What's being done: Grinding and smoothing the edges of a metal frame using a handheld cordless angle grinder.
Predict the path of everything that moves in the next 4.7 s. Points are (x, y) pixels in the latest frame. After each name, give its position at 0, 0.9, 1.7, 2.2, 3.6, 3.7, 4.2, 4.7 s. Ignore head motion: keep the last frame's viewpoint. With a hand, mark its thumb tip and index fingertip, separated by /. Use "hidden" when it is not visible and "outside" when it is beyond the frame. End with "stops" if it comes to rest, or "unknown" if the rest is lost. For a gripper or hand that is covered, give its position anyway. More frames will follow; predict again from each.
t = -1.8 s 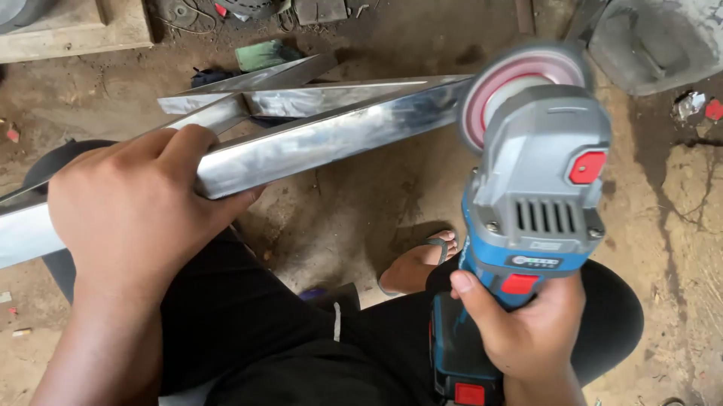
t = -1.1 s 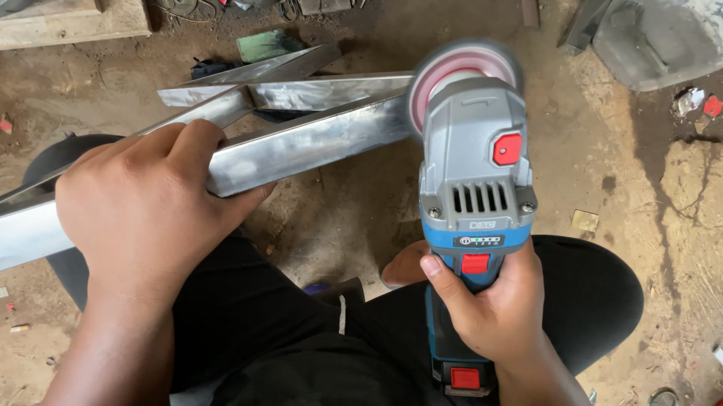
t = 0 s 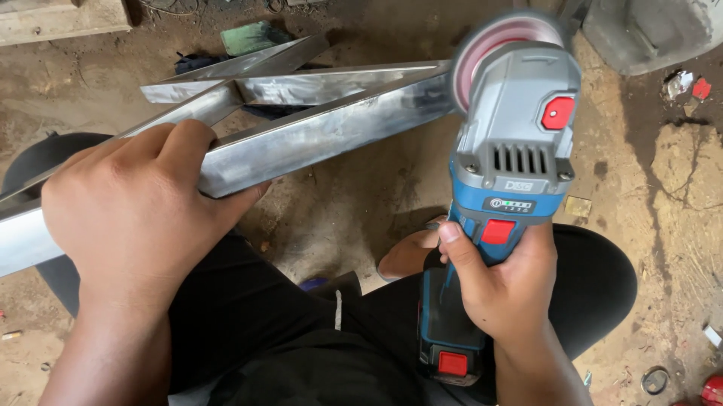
blue and gray cordless angle grinder: (506, 200) (458, 216) (445, 224) (593, 193) (529, 218) (529, 219) (519, 217) (518, 217)
right hand: (448, 224)/(471, 217) (411, 250)/(440, 222) (406, 261)/(446, 217) (591, 222)/(558, 189) (516, 257)/(470, 248) (517, 259)/(470, 250) (502, 253)/(464, 244) (503, 255)/(468, 244)

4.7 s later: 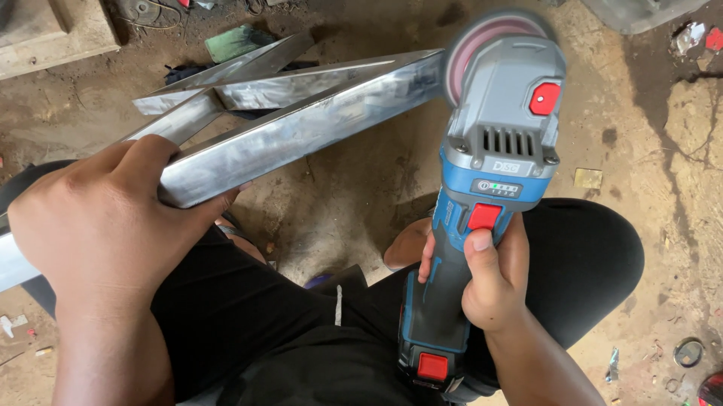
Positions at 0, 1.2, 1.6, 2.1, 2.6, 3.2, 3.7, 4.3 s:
blue and gray cordless angle grinder: (491, 191) (492, 188) (495, 184) (492, 183) (491, 179) (476, 185) (477, 181) (481, 176)
right hand: (474, 231)/(446, 225) (474, 228)/(443, 227) (481, 226)/(445, 220) (476, 225)/(444, 222) (476, 222)/(447, 214) (462, 225)/(436, 220) (460, 222)/(433, 220) (464, 217)/(434, 221)

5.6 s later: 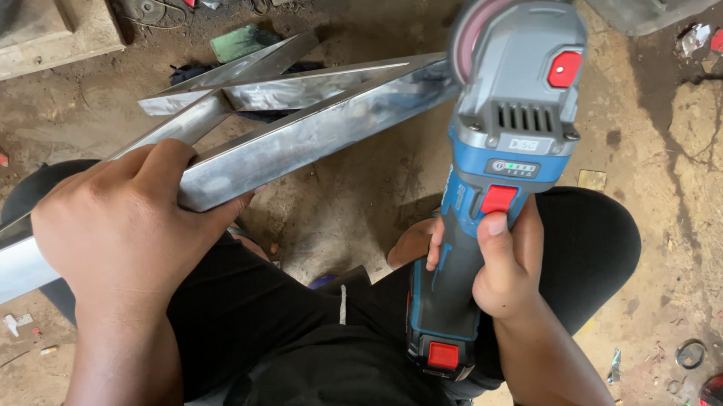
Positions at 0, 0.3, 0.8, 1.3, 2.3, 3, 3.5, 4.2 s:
blue and gray cordless angle grinder: (505, 173) (486, 183) (544, 157) (524, 181) (508, 172) (495, 180) (493, 182) (477, 189)
right hand: (490, 215)/(459, 206) (471, 225)/(439, 231) (532, 203)/(489, 193) (527, 226)/(464, 221) (510, 218)/(452, 218) (496, 223)/(449, 221) (494, 224)/(446, 222) (482, 232)/(437, 224)

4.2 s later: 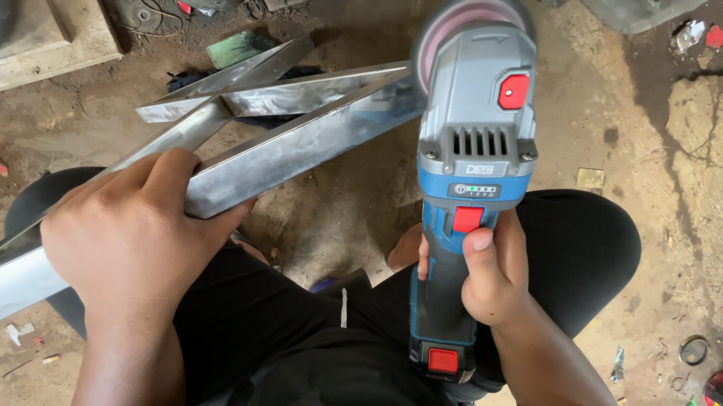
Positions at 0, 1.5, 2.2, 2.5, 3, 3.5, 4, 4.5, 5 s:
blue and gray cordless angle grinder: (471, 192) (516, 193) (503, 192) (502, 191) (498, 192) (511, 184) (499, 198) (484, 196) (487, 193)
right hand: (476, 235)/(433, 227) (552, 216)/(450, 238) (540, 214)/(447, 225) (535, 213)/(446, 228) (531, 215)/(446, 225) (545, 210)/(456, 220) (533, 217)/(446, 223) (518, 214)/(437, 229) (521, 214)/(436, 226)

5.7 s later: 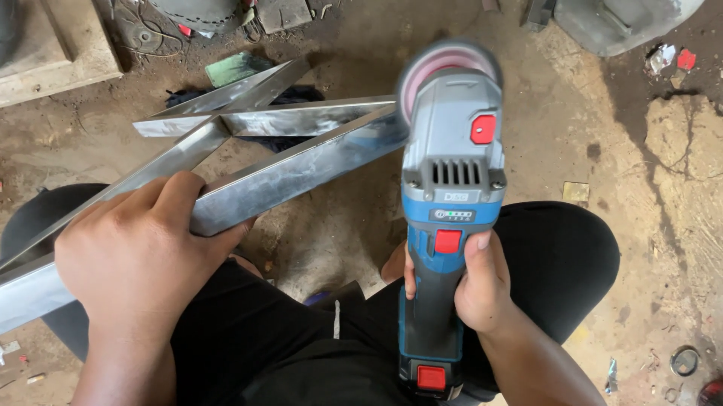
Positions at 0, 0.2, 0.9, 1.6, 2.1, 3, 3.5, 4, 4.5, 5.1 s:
blue and gray cordless angle grinder: (450, 217) (449, 219) (450, 219) (450, 220) (460, 214) (441, 221) (445, 218) (465, 208) (447, 221) (458, 214)
left hand: (233, 205)/(177, 229) (229, 207)/(177, 227) (230, 206)/(176, 229) (220, 200)/(179, 228) (232, 209)/(180, 225) (243, 215)/(182, 218) (238, 203)/(182, 219) (231, 203)/(180, 222) (233, 206)/(180, 222) (228, 203)/(183, 218)
right hand: (480, 234)/(410, 255) (478, 236)/(404, 250) (477, 236)/(409, 252) (479, 234)/(411, 249) (491, 232)/(418, 244) (469, 239)/(403, 262) (476, 236)/(407, 263) (492, 237)/(421, 237) (475, 243)/(407, 255) (485, 235)/(415, 241)

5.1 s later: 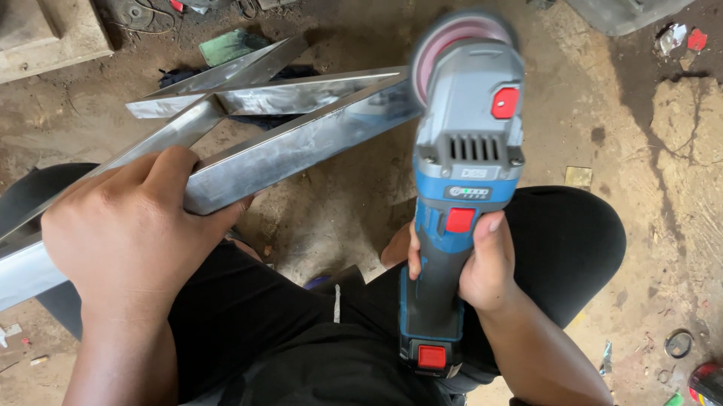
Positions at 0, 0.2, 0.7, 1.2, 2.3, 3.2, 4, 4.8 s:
blue and gray cordless angle grinder: (463, 195) (437, 210) (461, 196) (452, 202) (467, 195) (463, 197) (463, 202) (463, 206)
right hand: (493, 216)/(418, 223) (471, 231)/(397, 239) (492, 217)/(415, 222) (484, 220)/(411, 239) (497, 216)/(422, 219) (492, 220)/(420, 225) (491, 223)/(421, 235) (494, 224)/(420, 242)

